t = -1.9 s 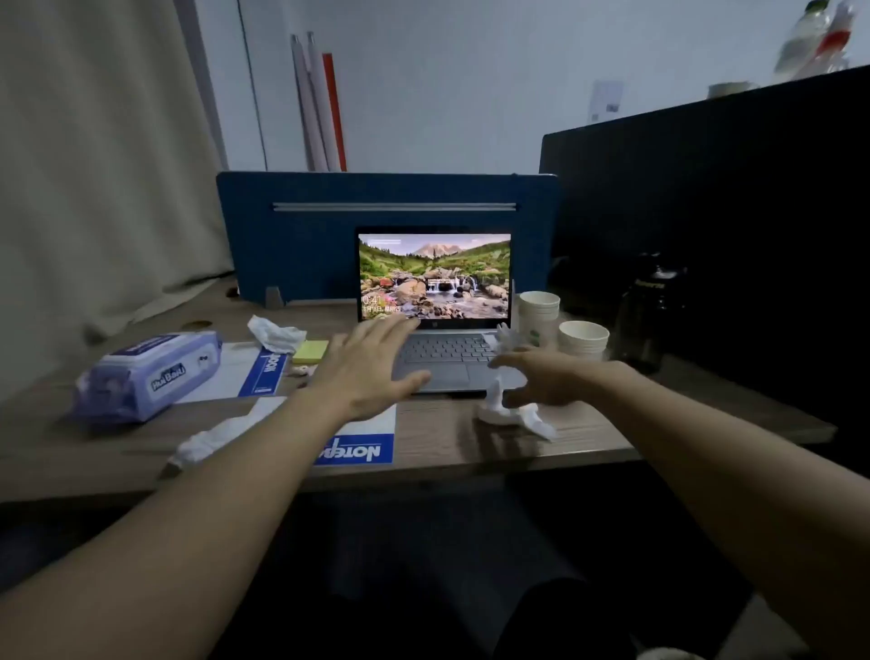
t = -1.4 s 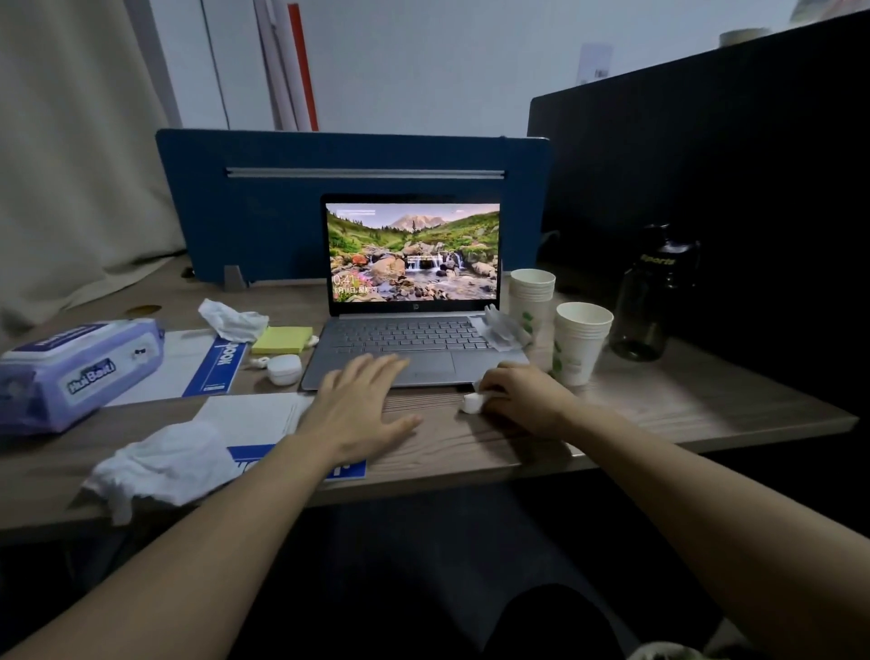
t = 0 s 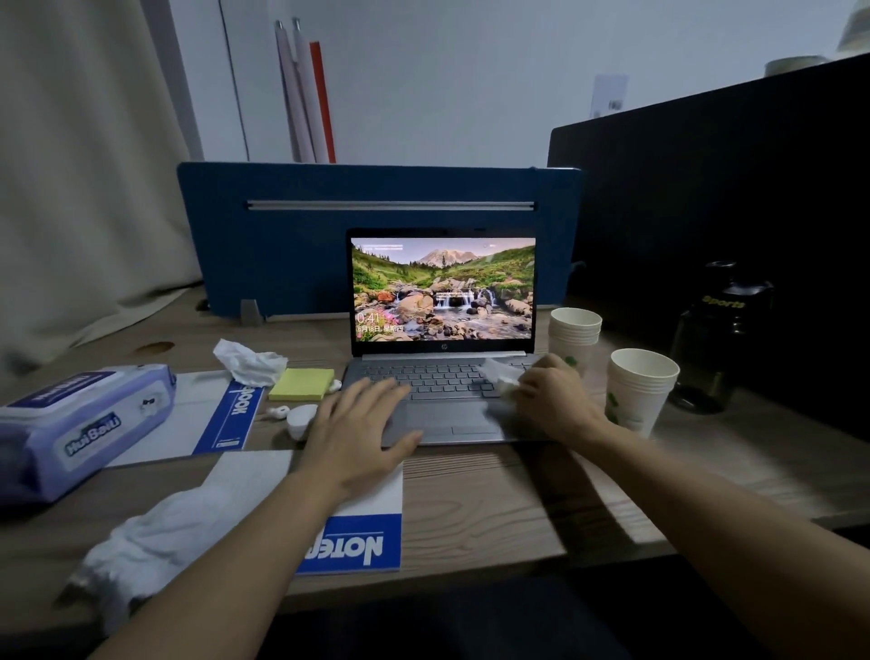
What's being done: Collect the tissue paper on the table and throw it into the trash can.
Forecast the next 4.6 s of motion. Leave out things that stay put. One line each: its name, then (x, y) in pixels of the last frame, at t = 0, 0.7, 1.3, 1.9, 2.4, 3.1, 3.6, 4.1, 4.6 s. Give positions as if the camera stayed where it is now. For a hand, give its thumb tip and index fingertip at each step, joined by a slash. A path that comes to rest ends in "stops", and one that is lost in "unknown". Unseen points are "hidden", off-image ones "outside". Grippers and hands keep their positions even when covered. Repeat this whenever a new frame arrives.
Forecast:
crumpled white tissue: (500, 374) (359, 404) (315, 461) (300, 465) (262, 434) (217, 377) (224, 379) (221, 387) hidden
large crumpled white tissue: (152, 544) (192, 560) (174, 572) (249, 467) (233, 476) (206, 424) (215, 428) (213, 434) (225, 429)
crumpled white tissue: (249, 363) (249, 363) (249, 363) (249, 363) (249, 363) (249, 363) (247, 358) (276, 336) (279, 410)
left hand: (418, 427)/(407, 378) (240, 508)/(242, 449) (176, 551)/(186, 520) (276, 488)/(266, 421) (250, 458)/(246, 437) (201, 401)/(197, 394) (206, 406)/(200, 401) (202, 407)/(197, 404) (204, 413)/(211, 401)
right hand: (514, 393)/(518, 394) (396, 401)/(387, 386) (361, 450)/(349, 432) (297, 472)/(312, 446) (282, 435)/(281, 431) (282, 353)/(279, 346) (291, 360)/(272, 355) (303, 330)/(298, 321) (295, 392)/(280, 391)

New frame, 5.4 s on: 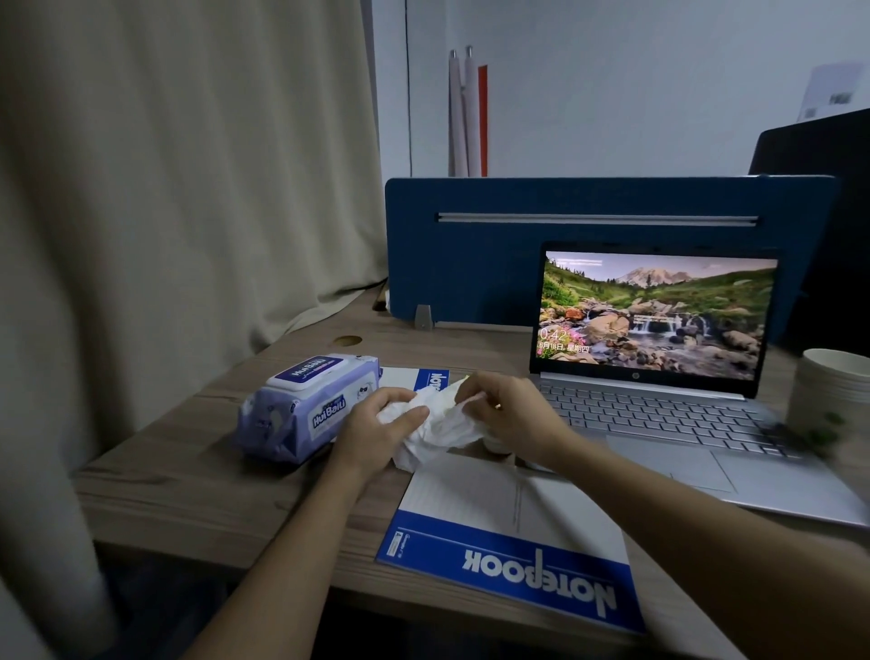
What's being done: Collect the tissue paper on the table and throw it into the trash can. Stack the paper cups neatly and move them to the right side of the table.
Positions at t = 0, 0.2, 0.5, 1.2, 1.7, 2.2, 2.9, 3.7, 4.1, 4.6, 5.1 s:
large crumpled white tissue: (435, 425) (441, 426) (446, 428) (627, 449) outside outside outside outside outside hidden hidden
left hand: (421, 406)/(416, 398) (422, 415)/(422, 404) (426, 419)/(428, 404) (614, 439)/(613, 398) outside outside outside outside outside outside outside
right hand: (471, 403)/(457, 403) (473, 408)/(471, 400) (470, 416)/(467, 375) (664, 440)/(659, 429) outside outside outside outside outside outside outside

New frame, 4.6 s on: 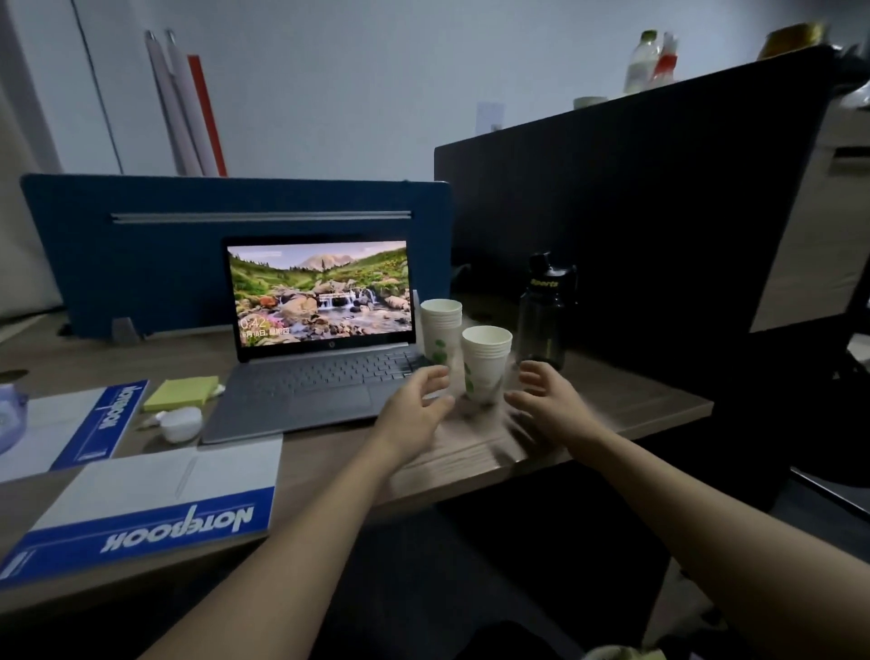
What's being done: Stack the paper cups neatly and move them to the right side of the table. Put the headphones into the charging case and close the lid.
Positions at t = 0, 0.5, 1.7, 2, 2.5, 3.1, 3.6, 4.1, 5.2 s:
stack of white paper cups: (485, 363) (480, 321) (442, 320) stops
white earbud charging case: (179, 425) (179, 425) (179, 425) (179, 425) (179, 425) (171, 418) (172, 362) (167, 356) (101, 372)
left hand: (454, 392)/(449, 369) (459, 332)/(466, 301) (413, 333)/(417, 315) (369, 317)/(377, 300) (183, 387)/(195, 363) (180, 436)/(176, 401) (187, 384)/(177, 352) (199, 392)/(194, 359) (157, 425)/(163, 393)
right hand: (504, 396)/(519, 366) (494, 333)/(493, 291) (449, 330)/(461, 297) (443, 308)/(451, 270) (310, 369)/(312, 329) (205, 417)/(197, 400) (213, 376)/(202, 371) (197, 369)/(207, 373) (202, 373)/(193, 377)

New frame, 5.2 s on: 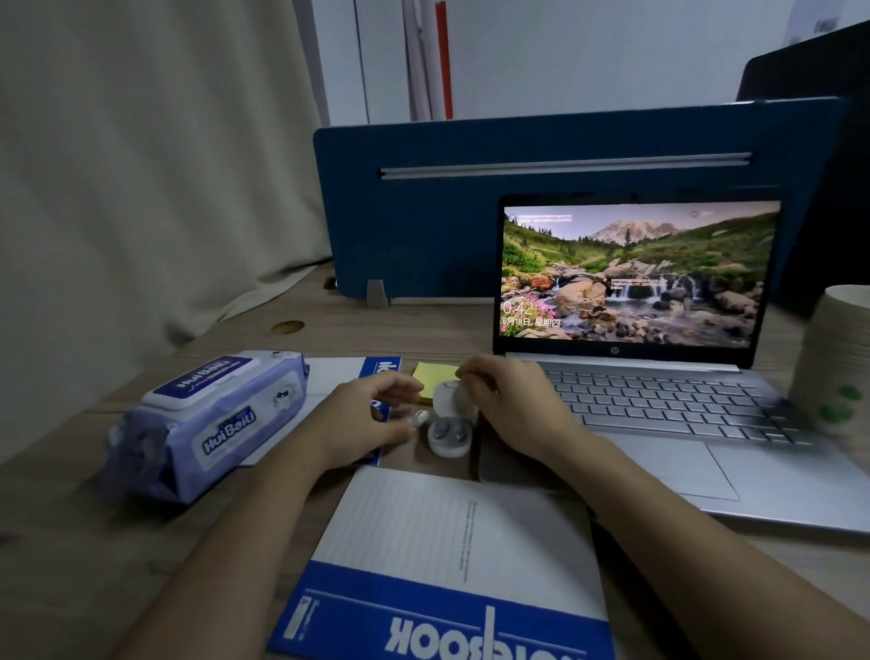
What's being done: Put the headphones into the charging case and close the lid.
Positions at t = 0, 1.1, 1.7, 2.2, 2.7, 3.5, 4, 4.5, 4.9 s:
white earbud: (420, 418) (438, 413) (422, 423) (422, 423) (422, 423) (422, 423) (422, 423) hidden hidden
white earbud: (476, 391) (476, 391) hidden hidden (467, 383) (440, 414) (438, 419) hidden hidden
left hand: (417, 426)/(424, 386) (435, 420)/(441, 398) (433, 395)/(443, 385) (412, 376)/(431, 379) (399, 371)/(416, 380) (396, 370)/(414, 387) (397, 367)/(402, 374) (401, 375)/(413, 382) (393, 393)/(402, 387)
right hand: (471, 373)/(458, 375) (506, 374)/(492, 369) (478, 385)/(468, 377) (473, 388)/(468, 381) (466, 395)/(453, 373) (470, 396)/(446, 391) (490, 383)/(466, 373) (491, 381)/(469, 372) (498, 384)/(479, 376)

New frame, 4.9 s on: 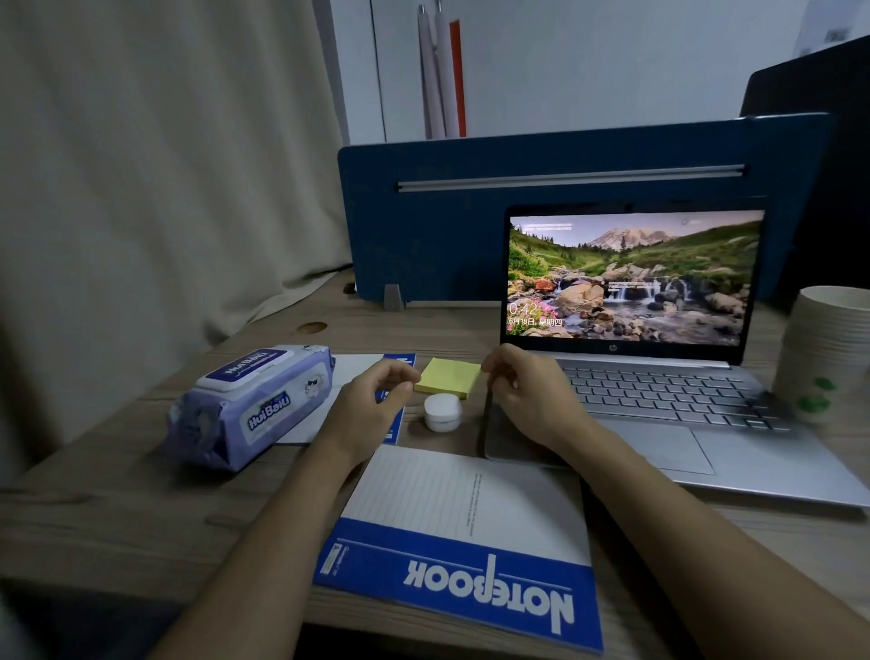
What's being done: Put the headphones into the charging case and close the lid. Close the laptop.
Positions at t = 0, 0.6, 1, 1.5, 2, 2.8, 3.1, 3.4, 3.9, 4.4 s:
silver HP laptop: (621, 358) (627, 361) (605, 346) (579, 315) (570, 305) (568, 298) (568, 298) (566, 297) (565, 300) (575, 307)
left hand: (408, 382)/(416, 377) (536, 442)/(533, 404) (573, 449)/(564, 399) (533, 388)/(522, 357) (519, 366)/(499, 336) (507, 358)/(492, 326) (521, 362)/(500, 323) (525, 365)/(500, 322) (525, 366)/(503, 323) (522, 342)/(472, 305)
right hand: (502, 375)/(484, 368) (662, 490)/(666, 449) (691, 457)/(701, 426) (639, 390)/(655, 380) (618, 371)/(634, 362) (586, 270)/(593, 250) (571, 241)/(581, 202) (565, 222)/(576, 180) (558, 212)/(576, 183) (570, 253)/(588, 239)

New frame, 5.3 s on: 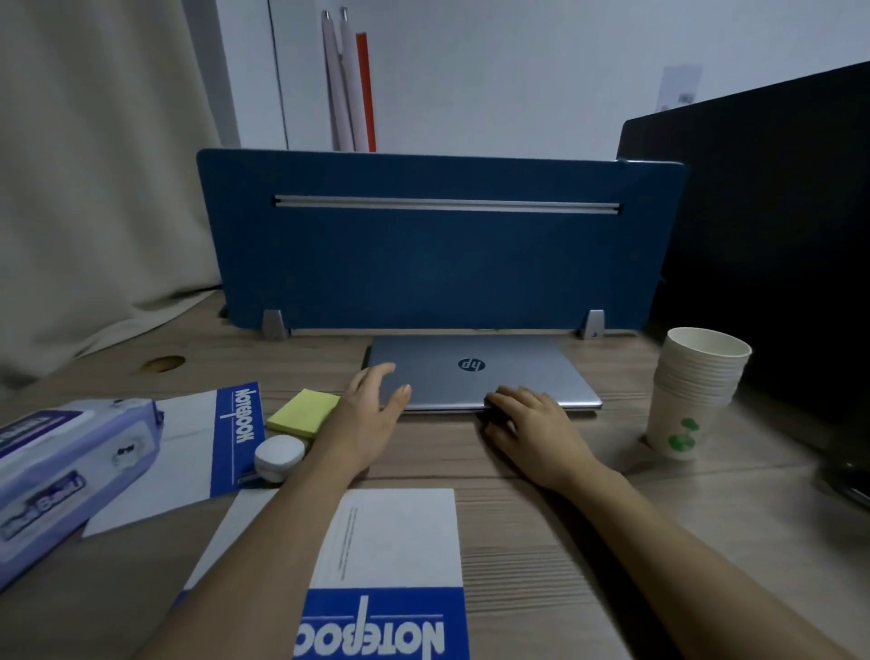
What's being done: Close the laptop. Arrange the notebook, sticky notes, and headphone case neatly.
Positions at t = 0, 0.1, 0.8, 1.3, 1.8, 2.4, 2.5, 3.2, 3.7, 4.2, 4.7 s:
white earbud charging case: (279, 457) (279, 457) (274, 462) (393, 443) (427, 446) (427, 446) (427, 446) (446, 439) stops
yellow sticky note pad: (304, 412) (304, 412) (304, 412) (304, 412) (320, 411) (381, 445) (389, 444) stops
purple wet wipes pack: (71, 474) (71, 474) (71, 474) (71, 474) (71, 474) (71, 474) (71, 474) (71, 474) (69, 456) (18, 459) outside
blue and white notebook: (340, 572) (340, 572) (340, 572) (340, 572) (340, 572) (340, 572) (340, 572) (340, 572) (340, 572) (363, 538) (377, 543)
left hand: (403, 384)/(393, 364) (408, 383)/(403, 363) (299, 477)/(281, 421) (404, 453)/(401, 410) (337, 428)/(301, 386) (371, 477)/(370, 408) (375, 475)/(383, 405) (301, 449)/(310, 408) (35, 525)/outside (10, 502)/outside (144, 516)/(141, 464)
right hand: (488, 423)/(487, 396) (474, 431)/(475, 401) (390, 433)/(387, 428) (474, 413)/(464, 414) (474, 407)/(463, 409) (482, 410)/(470, 410) (484, 408)/(471, 409) (460, 409)/(452, 401) (313, 529)/(316, 495) (305, 561)/(327, 486) (322, 533)/(340, 504)

